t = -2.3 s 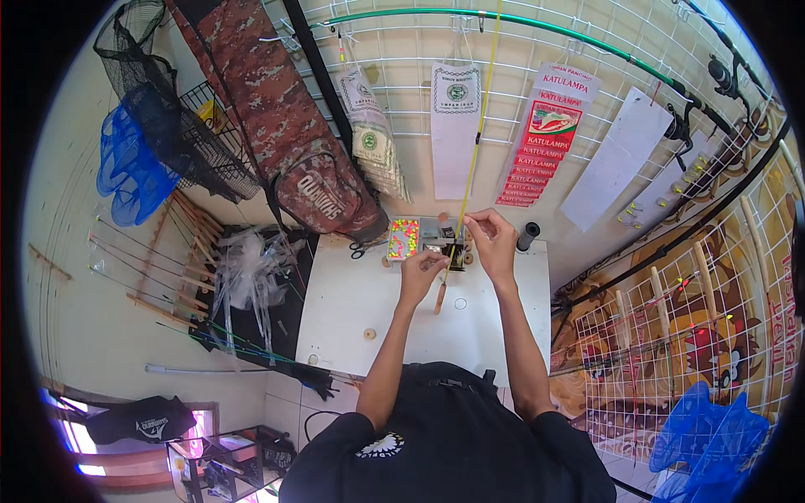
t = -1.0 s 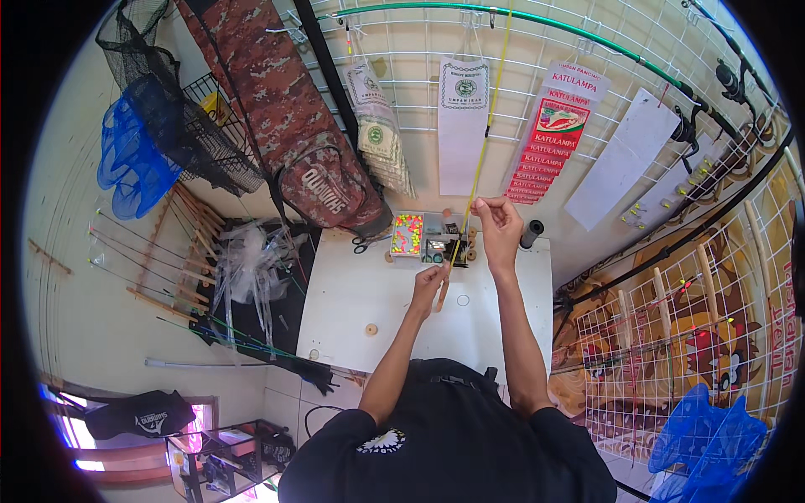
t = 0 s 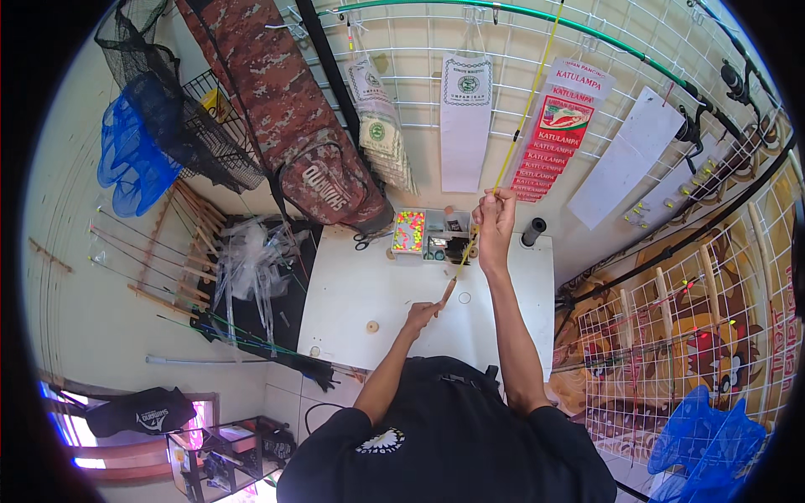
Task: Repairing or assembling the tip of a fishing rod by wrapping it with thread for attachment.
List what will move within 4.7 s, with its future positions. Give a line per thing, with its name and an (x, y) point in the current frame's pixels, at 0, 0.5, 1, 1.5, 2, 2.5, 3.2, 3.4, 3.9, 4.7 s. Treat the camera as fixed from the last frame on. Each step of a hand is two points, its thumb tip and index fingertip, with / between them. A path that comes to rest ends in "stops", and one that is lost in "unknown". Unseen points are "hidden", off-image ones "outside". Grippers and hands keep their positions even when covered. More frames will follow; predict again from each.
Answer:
yellow fishing rod with wooden handle: (507, 161) (507, 161) (501, 169) (496, 172) (500, 176) (478, 175) (471, 183) (472, 184) (474, 188) (470, 199)
small wooden spool: (372, 327) (372, 327) (372, 327) (372, 327) (372, 327) (372, 327) (372, 327) (372, 327) (372, 327) (388, 321)
left hand: (442, 302)/(435, 317) (426, 328)/(411, 313) (447, 268)/(439, 236) (464, 268)/(461, 258) (453, 263)/(450, 255) (471, 237)/(470, 227) (466, 233)/(466, 222) (469, 234)/(470, 222) (464, 233)/(460, 217) (393, 328)/(387, 314)
right hand: (489, 195)/(487, 195) (488, 200)/(484, 207) (474, 222)/(471, 228) (467, 236)/(465, 236) (468, 240)/(460, 244) (459, 261)/(455, 252) (444, 299)/(466, 271) (452, 301)/(472, 273) (459, 308)/(472, 284) (494, 327)/(499, 313)

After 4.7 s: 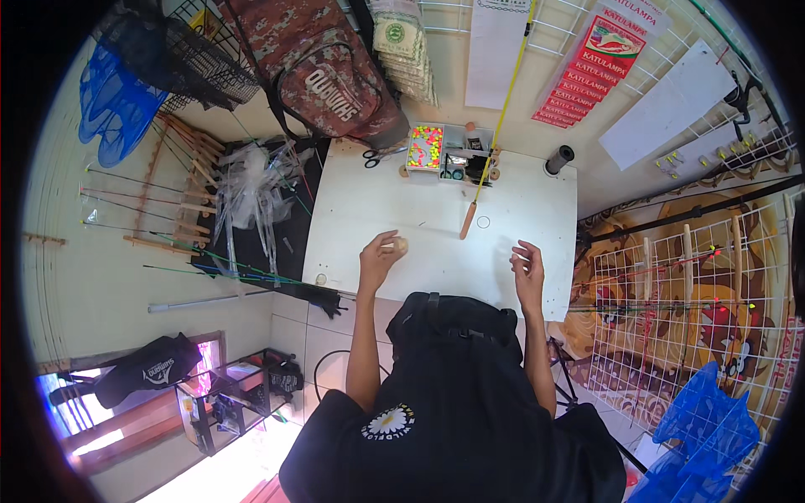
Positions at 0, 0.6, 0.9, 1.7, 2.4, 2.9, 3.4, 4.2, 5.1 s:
small wooden spool: (399, 245) (459, 258) (459, 246) (483, 242) (469, 227) (462, 227) (477, 243) (475, 237) (454, 233)
left hand: (404, 252)/(398, 237) (455, 274)/(452, 244) (454, 255)/(449, 232) (476, 258)/(476, 233) (465, 237)/(463, 224) (459, 238)/(454, 220) (467, 252)/(476, 237) (466, 242)/(471, 234) (447, 241)/(455, 236)
right hand: (513, 257)/(519, 243) (476, 261)/(463, 260) (492, 260)/(483, 263) (501, 257)/(496, 255) (487, 263)/(486, 261) (491, 273)/(484, 267) (520, 240)/(512, 246) (486, 269)/(484, 268) (473, 269)/(472, 266)

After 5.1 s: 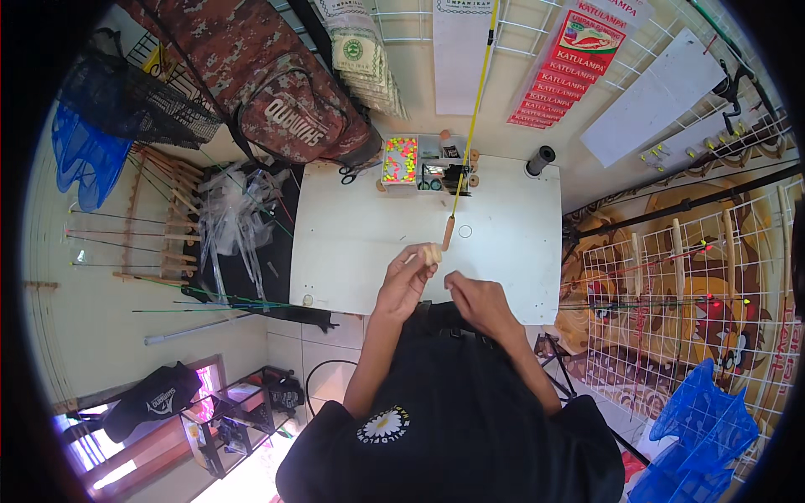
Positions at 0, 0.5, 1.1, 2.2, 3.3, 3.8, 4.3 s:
yellow fishing rod with wooden handle: (473, 122) (473, 122) (473, 122) (477, 121) (492, 122) (479, 123) (479, 123)
small wooden spool: (431, 254) (434, 255) (424, 251) (435, 248) (436, 246) (404, 246) (426, 245)
left hand: (427, 259)/(435, 253) (428, 259)/(436, 251) (412, 251)/(421, 244) (432, 246)/(428, 243) (427, 242)/(434, 241) (392, 240)/(408, 246) (425, 239)/(421, 243)
right hand: (456, 285)/(455, 282) (452, 285)/(451, 281) (449, 281)/(449, 277) (448, 262)/(445, 256) (461, 201)/(460, 193) (458, 200)/(457, 194) (454, 201)/(453, 196)

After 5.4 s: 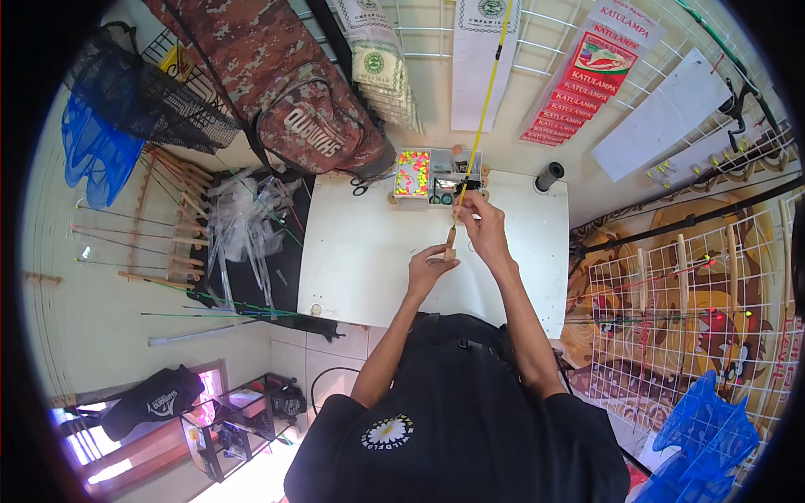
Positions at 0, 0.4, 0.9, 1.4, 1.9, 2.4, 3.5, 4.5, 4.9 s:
left hand: (454, 261)/(450, 248) (450, 258)/(442, 242) (444, 267)/(435, 250) (442, 268)/(437, 251) (442, 264)/(440, 249) (440, 253)/(437, 241) (441, 244)/(438, 244) stops
right hand: (459, 208)/(460, 202) (456, 207)/(456, 203) (455, 208)/(454, 204) (455, 208)/(456, 203) (453, 207)/(454, 202) (456, 210)/(453, 202) (468, 261)/(473, 255) (438, 263)/(452, 232) (441, 258)/(449, 232)

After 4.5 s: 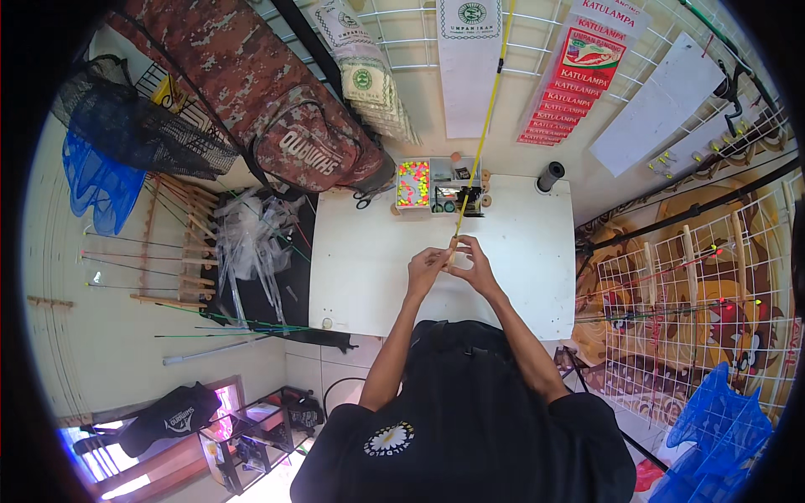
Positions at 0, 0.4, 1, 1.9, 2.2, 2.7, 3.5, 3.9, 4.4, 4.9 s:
yellow fishing rod with wooden handle: (484, 136) (486, 136) (488, 138) (491, 134) (487, 136) (507, 142) (512, 146) (493, 139) (466, 141) (492, 153)
small wooden spool: (449, 258) (450, 256) (452, 256) (449, 254) (450, 253) (452, 253) (447, 255) (446, 253) (442, 261) (456, 285)
left hand: (449, 252)/(446, 254) (450, 252)/(451, 246) (451, 251)/(452, 245) (451, 251)/(456, 240) (450, 250)/(453, 236) (443, 240)/(447, 241) (440, 267)/(445, 262) (423, 271)/(436, 267) (449, 233)/(450, 216) (473, 251)/(475, 237)
right hand: (445, 270)/(456, 239) (447, 265)/(454, 239) (455, 265)/(452, 241) (449, 264)/(453, 240) (448, 263)/(450, 245) (449, 261)/(452, 246) (445, 257)/(449, 243) (442, 259)/(445, 245) (437, 270)/(442, 255) (452, 295)/(453, 275)

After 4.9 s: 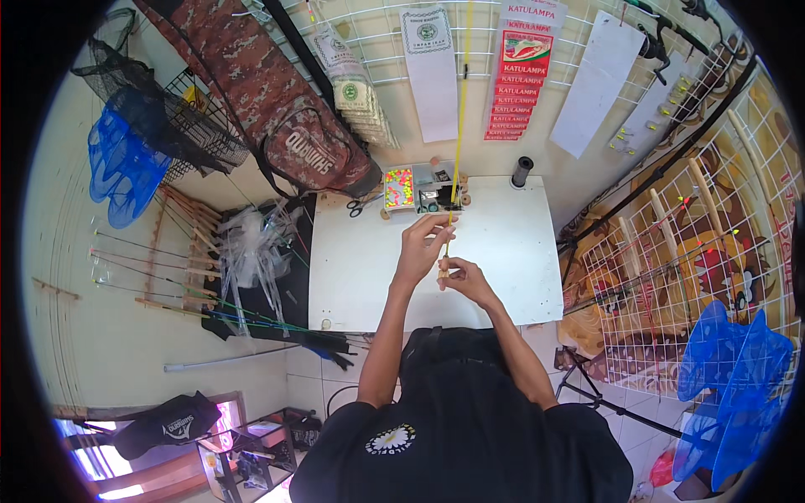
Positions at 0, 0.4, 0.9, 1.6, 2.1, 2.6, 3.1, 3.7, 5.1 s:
yellow fishing rod with wooden handle: (459, 148) (418, 155) (443, 188) (518, 242) (559, 234) (527, 237) (532, 242) (582, 296) (602, 322)
small wooden spool: (443, 274) (451, 298) (477, 328) (498, 403) (495, 417) (508, 413) (527, 408) (550, 401) hidden
left hand: (450, 229)/(451, 218) (445, 248)/(445, 238) (474, 286)/(475, 275) (501, 349)/(500, 340) (491, 359)/(490, 347) (537, 311)/(535, 283) (559, 309)/(558, 289) (573, 337)/(574, 331) (599, 321)/(600, 314)
right hand: (439, 283)/(439, 265) (448, 307)/(448, 285) (475, 338)/(475, 312) (516, 343)/(521, 305) (529, 328)/(521, 323) (509, 346)/(504, 342) (518, 351)/(514, 346) (563, 351)/(561, 340) (616, 318)/(613, 312)

